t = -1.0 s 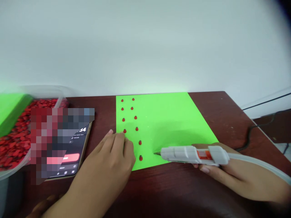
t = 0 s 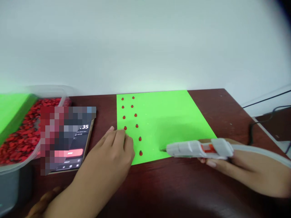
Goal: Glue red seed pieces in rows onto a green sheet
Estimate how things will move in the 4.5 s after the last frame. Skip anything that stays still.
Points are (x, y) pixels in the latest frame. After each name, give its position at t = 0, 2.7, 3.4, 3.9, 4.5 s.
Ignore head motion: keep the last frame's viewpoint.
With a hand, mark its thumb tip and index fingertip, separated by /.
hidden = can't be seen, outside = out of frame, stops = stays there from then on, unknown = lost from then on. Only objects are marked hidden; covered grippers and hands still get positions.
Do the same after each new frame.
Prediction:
white hot glue gun: (199, 149) (189, 121) stops
red seed piece: hidden (14, 76) (138, 93) (141, 95) (140, 96)
left hand: (123, 147)/(126, 148) outside (138, 94)/(138, 97) (141, 95)/(140, 98) (137, 95)/(139, 97)
right hand: (208, 160)/(198, 157) (231, 101)/(221, 100) (225, 100)/(216, 100) stops

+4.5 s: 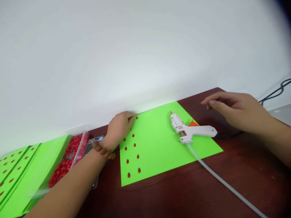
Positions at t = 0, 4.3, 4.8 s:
right hand: (208, 102)/(204, 104) (134, 116)/(138, 117) (191, 98)/(192, 98)

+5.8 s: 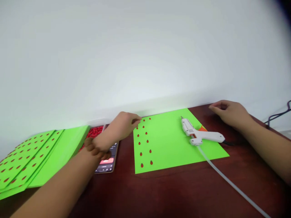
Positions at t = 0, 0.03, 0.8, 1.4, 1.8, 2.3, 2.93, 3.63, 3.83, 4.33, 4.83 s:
red seed piece: (141, 120) (143, 120) (150, 122) (151, 124) stops
red seed piece: hidden hidden hidden hidden hidden hidden hidden hidden hidden (95, 127) (152, 126)
left hand: (139, 122)/(140, 124) (141, 122)/(142, 124) (149, 122)/(148, 124) (150, 124)/(149, 126) (148, 124)/(150, 125) (149, 125)/(150, 127) (96, 106)/(98, 104) unknown

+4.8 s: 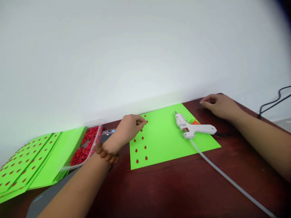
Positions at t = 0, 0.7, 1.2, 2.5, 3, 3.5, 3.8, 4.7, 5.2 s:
red seed piece: (146, 124) (149, 128) stops
left hand: (144, 124)/(146, 125) (147, 126)/(149, 128) (145, 129)/(147, 130) (82, 139)/(84, 135) (80, 135)/(81, 137) (146, 133)/(147, 135) (148, 133)/(148, 136) (147, 137)/(149, 140) (89, 113)/(88, 112)
right hand: (201, 103)/(202, 104) (200, 104)/(202, 104) (200, 104)/(202, 104) (199, 106)/(200, 107) (198, 106)/(200, 108) (198, 106)/(199, 107) (194, 108)/(193, 109) stops

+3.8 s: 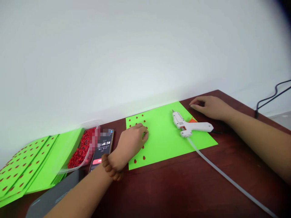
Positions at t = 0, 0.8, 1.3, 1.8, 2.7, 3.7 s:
left hand: (145, 133)/(146, 136) (145, 137)/(147, 140) (85, 115)/(84, 114) (84, 143)/(81, 148) (149, 144)/(151, 146) (149, 147)/(150, 146)

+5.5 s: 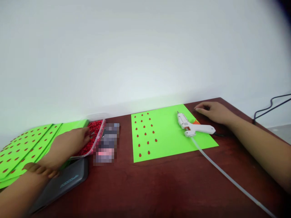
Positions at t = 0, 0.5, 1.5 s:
red seed piece: hidden (146, 146) (159, 150)
left hand: (91, 130)/(86, 136) (139, 146)/(141, 148) (157, 150)/(158, 152)

